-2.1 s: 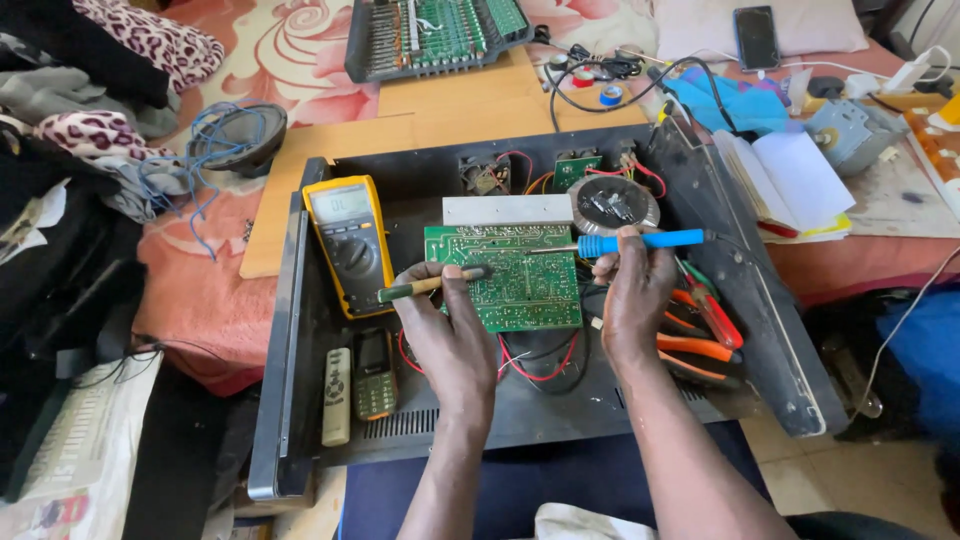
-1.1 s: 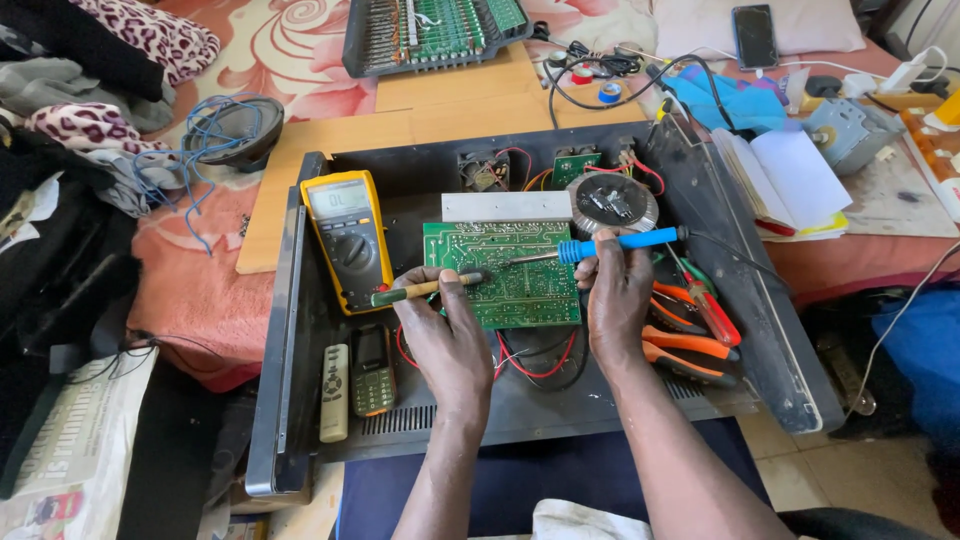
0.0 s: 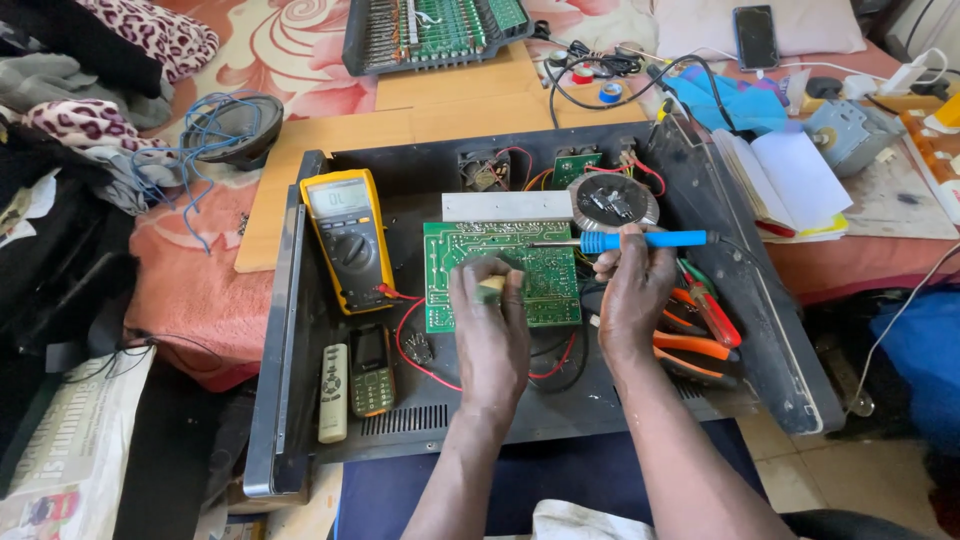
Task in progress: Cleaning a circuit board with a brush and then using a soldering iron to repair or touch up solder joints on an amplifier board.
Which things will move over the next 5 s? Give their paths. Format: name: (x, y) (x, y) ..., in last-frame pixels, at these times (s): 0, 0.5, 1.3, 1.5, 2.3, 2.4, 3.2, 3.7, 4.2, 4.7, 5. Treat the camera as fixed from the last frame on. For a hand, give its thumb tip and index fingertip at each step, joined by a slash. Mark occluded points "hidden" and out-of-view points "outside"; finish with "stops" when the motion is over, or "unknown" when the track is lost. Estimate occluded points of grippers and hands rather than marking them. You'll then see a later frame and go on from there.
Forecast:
wooden paintbrush with green-tipped handle: (492, 285) (448, 304) (443, 307) (443, 308) (443, 307) (443, 307) (443, 308) (442, 307) (469, 283) (441, 287) (440, 295)
blue soldering iron: (621, 241) (609, 250) stops
left hand: (511, 272)/(504, 269) (467, 290)/(465, 290) (454, 295)/(456, 296) (454, 295)/(457, 295) (454, 296)/(456, 295) (453, 296)/(455, 294) (455, 295)/(457, 294) (452, 295)/(454, 293) (484, 277)/(482, 272) (454, 281)/(430, 252) (452, 287)/(429, 256)
right hand: (631, 230)/(624, 229) (615, 237)/(607, 241) (606, 241)/(600, 243) (606, 242)/(600, 244) (606, 239)/(600, 241) (607, 238)/(601, 240) (604, 240)/(597, 242) (605, 239)/(598, 243) (606, 239)/(600, 242) (616, 237)/(606, 237) (615, 236)/(605, 238)

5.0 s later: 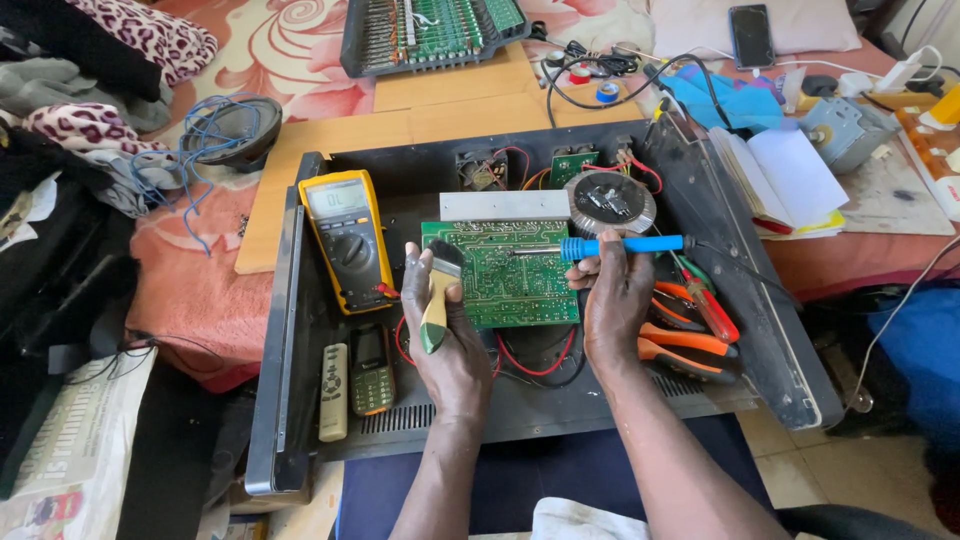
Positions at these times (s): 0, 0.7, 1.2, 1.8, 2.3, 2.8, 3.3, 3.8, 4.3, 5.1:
wooden paintbrush with green-tipped handle: (438, 293) (442, 296) (442, 296) (443, 296) (442, 296) (439, 288) (495, 276) (452, 296) (437, 303) (438, 304)
blue soldering iron: (602, 247) (597, 251) (596, 249) (596, 251) (596, 249) (596, 249) (629, 242) (619, 246) (600, 249) (596, 250)
left hand: (449, 284)/(426, 254) (456, 288)/(431, 258) (457, 288)/(432, 258) (460, 288)/(437, 261) (461, 288)/(436, 260) (455, 276)/(441, 266) (518, 265)/(508, 258) (462, 285)/(468, 281) (445, 291)/(455, 288) (446, 294)/(453, 289)
right hand: (611, 233)/(602, 235) (604, 238)/(594, 241) (602, 239)/(594, 240) (602, 237)/(594, 240) (602, 238)/(596, 240) (600, 238)/(594, 239) (641, 232)/(635, 230) (632, 235)/(625, 234) (607, 237)/(599, 242) (603, 238)/(596, 240)

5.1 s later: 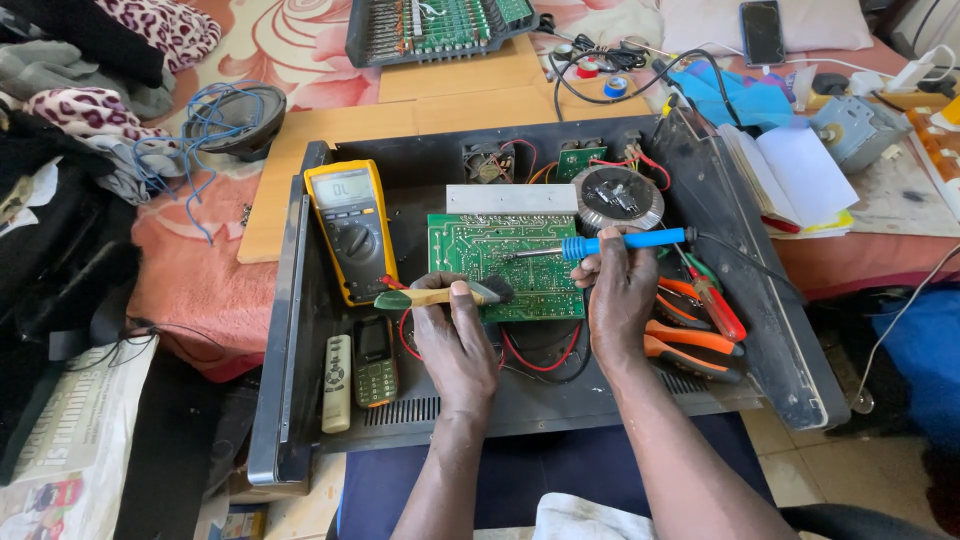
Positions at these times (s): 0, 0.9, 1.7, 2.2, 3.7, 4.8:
wooden paintbrush with green-tipped handle: (444, 295) (443, 295) (442, 295) (441, 294) (408, 298) (413, 304)
left hand: (452, 286)/(459, 281) (452, 283)/(459, 281) (454, 283)/(458, 281) (454, 280)/(459, 278) (421, 283)/(422, 286) (426, 291)/(427, 288)

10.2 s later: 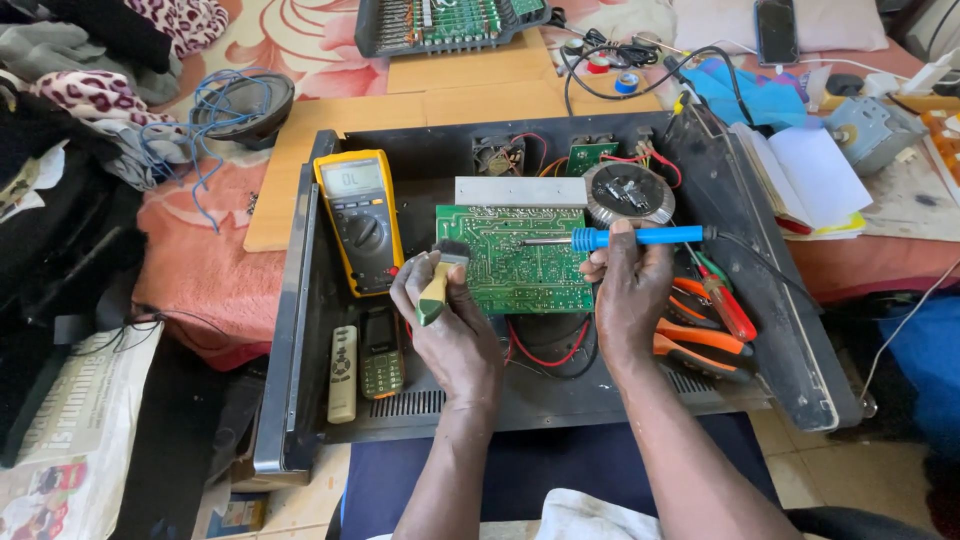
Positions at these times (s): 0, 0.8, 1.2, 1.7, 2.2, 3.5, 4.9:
wooden paintbrush with green-tipped handle: (441, 279) (446, 286) (444, 286) (444, 287) (444, 287) (445, 255) (470, 258)
left hand: (454, 270)/(435, 259) (461, 275)/(439, 265) (461, 278)/(442, 266) (461, 278)/(441, 266) (460, 278)/(440, 264) (463, 247)/(442, 233) (487, 264)/(491, 268)

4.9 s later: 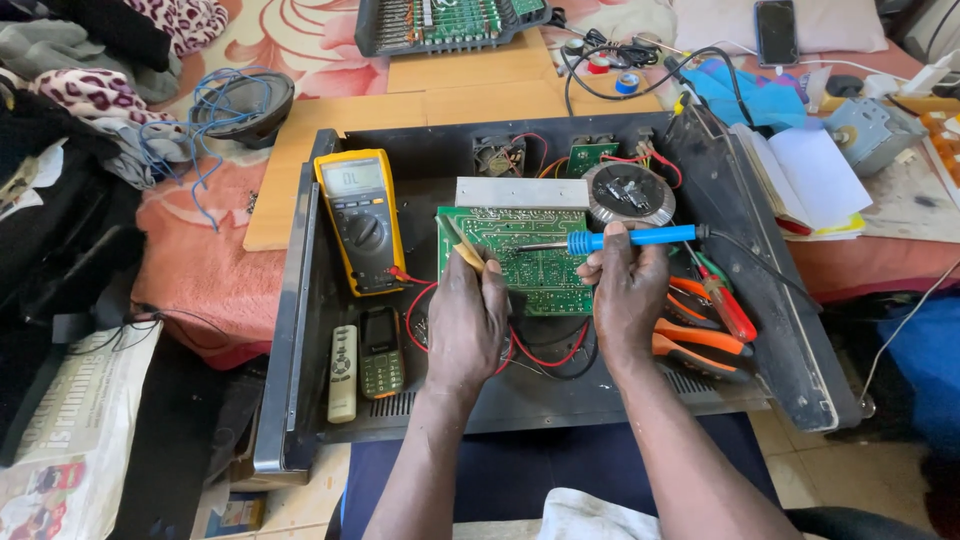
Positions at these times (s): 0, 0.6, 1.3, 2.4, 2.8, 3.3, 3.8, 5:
wooden paintbrush with green-tipped handle: (471, 256) (469, 256) (491, 232) (462, 246) (459, 250) (457, 262) (492, 235) (499, 220)
blue soldering iron: (609, 240) (608, 240) (618, 239) (616, 241) (615, 242) (614, 242) (626, 241) (630, 241)
left hand: (488, 263)/(492, 267) (487, 263)/(489, 266) (505, 228)/(498, 217) (475, 250)/(476, 249) (473, 254)/(474, 252) (481, 261)/(475, 253) (496, 261)/(485, 264) (492, 251)/(490, 239)
right hand: (616, 230)/(609, 227) (615, 229)/(608, 226) (623, 229)/(617, 225) (620, 232)/(615, 229) (619, 232)/(615, 230) (620, 231)/(616, 229) (634, 227)/(624, 229) (638, 227)/(630, 229)

